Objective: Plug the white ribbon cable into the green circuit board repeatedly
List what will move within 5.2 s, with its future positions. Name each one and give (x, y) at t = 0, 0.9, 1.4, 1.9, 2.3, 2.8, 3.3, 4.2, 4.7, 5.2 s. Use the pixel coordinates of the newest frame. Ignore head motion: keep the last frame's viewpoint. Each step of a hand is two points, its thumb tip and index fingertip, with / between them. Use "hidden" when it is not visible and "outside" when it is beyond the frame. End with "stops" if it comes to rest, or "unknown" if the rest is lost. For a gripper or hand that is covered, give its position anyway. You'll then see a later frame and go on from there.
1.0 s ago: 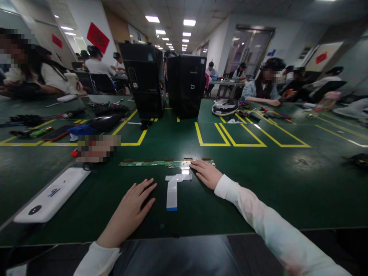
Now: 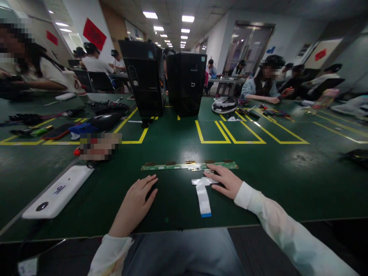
white ribbon cable with blue tip: (201, 190) (315, 179) (284, 169) (257, 160) (238, 155) (186, 170) (164, 199) stops
long green circuit board: (190, 166) (307, 163) (311, 163) (322, 163) (322, 163) (322, 163) (322, 163) (322, 163) (316, 161) (306, 162)
left hand: (157, 190)/(158, 179) (157, 190)/(159, 179) (156, 189)/(159, 179) (157, 190)/(159, 179) (156, 190)/(158, 179) (152, 186)/(152, 178) (148, 185)/(147, 176) stops
right hand: (212, 186)/(205, 174) (336, 198)/(325, 192) unknown

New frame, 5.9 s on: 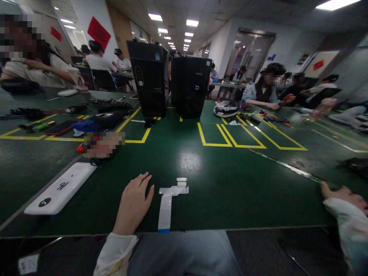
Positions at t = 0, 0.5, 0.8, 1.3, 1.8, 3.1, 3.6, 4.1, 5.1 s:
white ribbon cable with blue tip: (167, 199) (167, 199) (167, 199) (167, 199) (167, 199) (184, 177) (182, 176) (182, 177) (174, 185)
long green circuit board: (287, 166) (265, 160) (242, 154) (204, 152) (173, 158) (169, 159) stops
left hand: (153, 186)/(151, 176) (153, 186)/(151, 176) (153, 186)/(150, 176) (153, 186)/(151, 176) (153, 186)/(152, 176) (192, 187)/(192, 173) (193, 188)/(191, 173) (193, 187)/(190, 172) (182, 173)/(185, 165)
right hand: (323, 180)/(341, 181) (301, 176)/(304, 172) (275, 165)/(275, 162) (236, 163)/(233, 157) (206, 172)/(205, 162) (195, 172)/(189, 165) stops

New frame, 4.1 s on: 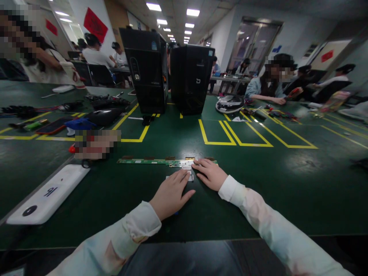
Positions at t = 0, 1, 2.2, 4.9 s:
white ribbon cable with blue tip: (182, 179) (173, 189) (197, 193) (260, 162)
long green circuit board: (167, 162) (168, 162) (184, 169) (341, 179)
left hand: (195, 191)/(191, 174) (182, 177)/(185, 166) (143, 198)/(143, 185) (143, 198)/(141, 185)
right hand: (198, 174)/(191, 166) (199, 174)/(191, 166) (209, 187)/(202, 176) (272, 166)/(270, 161)

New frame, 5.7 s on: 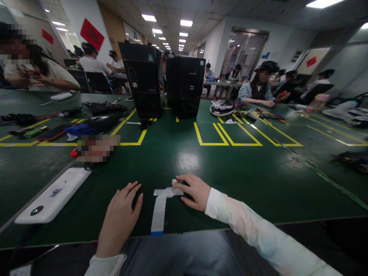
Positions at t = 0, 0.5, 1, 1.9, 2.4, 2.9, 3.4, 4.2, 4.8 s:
white ribbon cable with blue tip: (162, 201) (161, 201) (161, 201) (161, 201) (161, 201) (161, 201) (161, 201) (161, 201) (166, 191)
long green circuit board: (320, 172) (320, 172) (320, 172) (284, 170) (246, 164) (209, 159) (171, 169) (160, 168) (162, 168)
left hand: (143, 196)/(140, 185) (143, 196)/(141, 185) (143, 196)/(140, 185) (143, 196)/(141, 185) (142, 196)/(140, 185) (143, 195)/(141, 185) (143, 195)/(141, 185) (151, 198)/(151, 186) (188, 197)/(187, 181)
right hand: (182, 200)/(172, 186) (262, 160)/(268, 156) (300, 170)/(314, 174) (299, 184)/(301, 176) unknown

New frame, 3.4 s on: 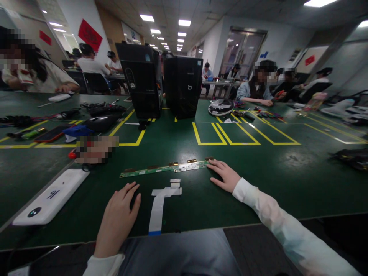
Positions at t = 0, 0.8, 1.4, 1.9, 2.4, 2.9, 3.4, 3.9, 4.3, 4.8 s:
white ribbon cable with blue tip: (159, 200) (159, 200) (163, 190) (165, 187) (165, 185) (177, 183) (165, 185) (164, 185) (165, 193) (166, 192)
long green circuit board: (168, 169) (157, 168) stops
left hand: (141, 195)/(139, 185) (149, 198)/(149, 186) (186, 196)/(185, 181) (187, 193)/(185, 178) (185, 191)/(184, 178) (182, 190)/(184, 178) (190, 192)/(182, 177) (192, 188)/(183, 175) (154, 188)/(149, 174) (140, 196)/(139, 186)
right hand: (211, 178)/(207, 166) (192, 179)/(187, 169) (190, 181)/(185, 171) (190, 182)/(185, 171) (190, 184)/(185, 170) (190, 184)/(185, 171) (190, 184)/(186, 170) (190, 185)/(186, 171) (191, 184)/(186, 170) (180, 194)/(175, 179)

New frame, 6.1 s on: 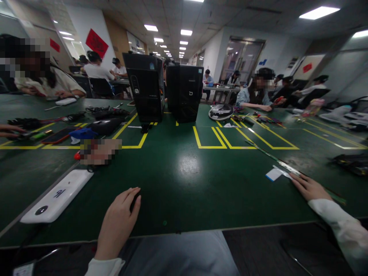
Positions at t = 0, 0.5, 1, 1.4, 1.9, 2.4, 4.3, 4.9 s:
white ribbon cable with blue tip: (277, 172) (276, 163) (278, 165) (253, 161) (188, 177) (162, 198) stops
long green circuit board: (285, 166) (291, 162) (298, 165) (300, 168) (300, 168) (300, 168) hidden (227, 167)
right hand: (295, 180)/(287, 181) (287, 170)/(291, 168) (288, 167)/(293, 169) (263, 166)/(262, 162) (202, 177)/(196, 170) (182, 199)/(172, 183) unknown

